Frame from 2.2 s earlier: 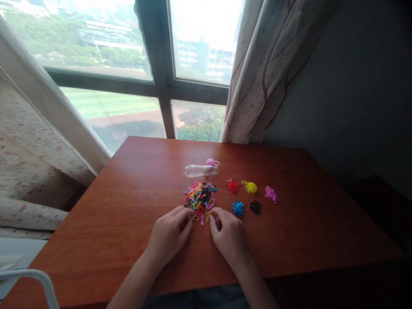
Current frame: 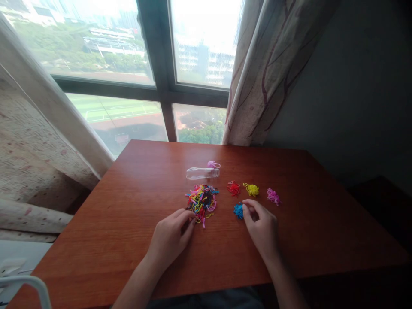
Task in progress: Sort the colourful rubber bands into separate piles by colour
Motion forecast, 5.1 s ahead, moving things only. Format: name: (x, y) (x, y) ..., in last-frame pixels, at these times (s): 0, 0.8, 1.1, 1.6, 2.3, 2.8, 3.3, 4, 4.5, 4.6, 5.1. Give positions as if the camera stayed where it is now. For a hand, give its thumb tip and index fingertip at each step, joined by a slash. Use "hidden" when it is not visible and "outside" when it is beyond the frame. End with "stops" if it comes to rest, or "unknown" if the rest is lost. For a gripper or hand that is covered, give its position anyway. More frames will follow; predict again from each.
pink rubber band: (204, 224) (204, 224) (204, 222) (204, 223) (205, 224) (205, 224) (263, 204) (271, 203) hidden hidden hidden
black rubber band: hidden hidden hidden hidden hidden hidden (200, 221) (200, 221) (263, 210) (266, 212) (263, 215)
left hand: (193, 221)/(196, 221) (194, 221)/(196, 221) (194, 220)/(196, 220) (195, 224)/(195, 226) (195, 223)/(197, 221) (196, 222)/(199, 221) (197, 225)/(198, 225) (198, 224)/(200, 224) (257, 211)/(255, 212) (259, 209)/(257, 211) (234, 215)/(236, 217)
right hand: (246, 206)/(243, 205) (215, 229)/(212, 231) (207, 228)/(206, 232) (210, 229)/(207, 233) (211, 229)/(208, 234) (213, 228)/(208, 232) (266, 209)/(264, 209) (267, 213)/(265, 213) (247, 237)/(241, 237) stops

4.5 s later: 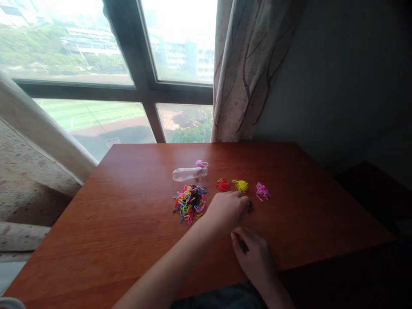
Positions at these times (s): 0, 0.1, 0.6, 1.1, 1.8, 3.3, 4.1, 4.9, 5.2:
pink rubber band: hidden hidden hidden hidden hidden hidden (199, 225) (199, 220) (205, 218)
left hand: (245, 208)/(243, 210) (247, 205)/(246, 208) (221, 214)/(225, 217) (178, 224)/(182, 221) (184, 220)/(189, 215) (185, 225)/(194, 211) (184, 226)/(189, 222) (178, 225)/(181, 222) (178, 224)/(181, 223)
right hand: (236, 235)/(230, 236) (237, 235)/(230, 235) (235, 235)/(229, 236) (215, 230)/(208, 229) (198, 214)/(190, 200) (209, 222)/(200, 216) (202, 229)/(201, 232) (206, 224)/(203, 230) (208, 222)/(205, 226)

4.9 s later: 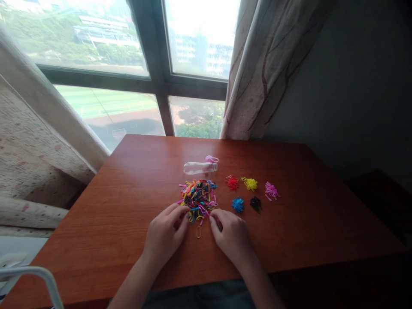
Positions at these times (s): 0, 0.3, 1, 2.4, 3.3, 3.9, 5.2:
pink rubber band: (207, 213) (214, 211) (275, 196) hidden hidden hidden hidden
yellow rubber band: (198, 232) (198, 232) (198, 232) (202, 232) (245, 189) (252, 180) hidden
left hand: (188, 215)/(190, 213) (188, 215)/(191, 214) (188, 216)/(191, 215) (197, 238)/(194, 244) (230, 193)/(230, 195) (243, 177)/(242, 179) (191, 218)/(195, 215)
right hand: (214, 217)/(211, 222) (217, 215)/(214, 219) (277, 196)/(277, 198) (224, 224)/(220, 227) (224, 223)/(221, 229) (224, 223)/(220, 227) (211, 217)/(210, 219)

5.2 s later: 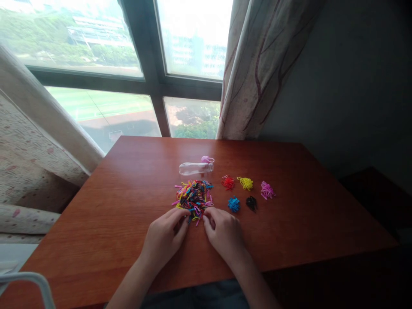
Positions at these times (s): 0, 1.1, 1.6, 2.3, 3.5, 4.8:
red rubber band: (204, 215) (230, 188) (230, 183) hidden hidden hidden
blue rubber band: hidden hidden hidden (188, 221) (187, 218) (238, 203)
left hand: (186, 220)/(190, 216) (186, 220)/(191, 219) (187, 221)/(191, 219) (188, 224)/(189, 222) (184, 221)/(186, 219) (235, 202)/(234, 205)
right hand: (208, 218)/(206, 220) (232, 191)/(229, 193) (233, 185)/(230, 186) (214, 220)/(208, 222) (213, 220)/(208, 223) (217, 231)/(212, 235)

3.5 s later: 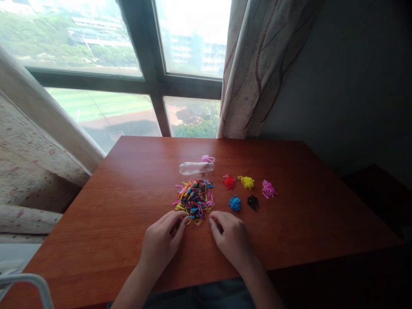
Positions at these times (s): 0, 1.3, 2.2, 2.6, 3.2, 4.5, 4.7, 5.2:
blue rubber band: (189, 217) (239, 202) hidden hidden hidden hidden hidden hidden
black rubber band: hidden hidden (215, 211) (214, 211) (215, 209) (254, 206) hidden hidden
left hand: (186, 221)/(188, 219) (237, 201)/(235, 204) (187, 222)/(190, 221) (185, 218)/(185, 219) (185, 219)/(186, 219) stops
right hand: (215, 220)/(210, 223) (219, 231)/(214, 234) (216, 221)/(216, 224) (215, 216)/(217, 219) (219, 215)/(218, 219) (258, 209)/(257, 211) (250, 212)/(249, 215) (213, 222)/(211, 227)

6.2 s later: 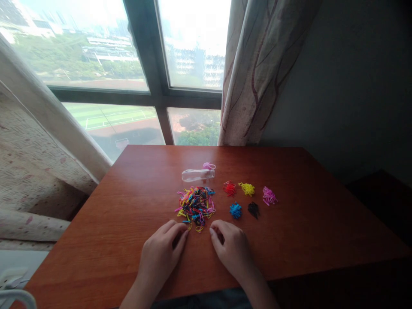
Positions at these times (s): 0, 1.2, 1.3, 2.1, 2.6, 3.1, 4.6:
yellow rubber band: (189, 227) (247, 184) (251, 185) hidden hidden hidden hidden
left hand: (186, 232)/(187, 232) (246, 186)/(246, 187) (249, 187)/(250, 187) (241, 183)/(241, 185) (225, 192)/(227, 193) (188, 222)/(192, 220) (189, 228)/(194, 226)
right hand: (215, 230)/(213, 236) (215, 231)/(213, 237) (216, 231)/(214, 237) (215, 230)/(211, 235) (215, 231)/(211, 235) (214, 230)/(210, 235) (203, 223)/(199, 227)

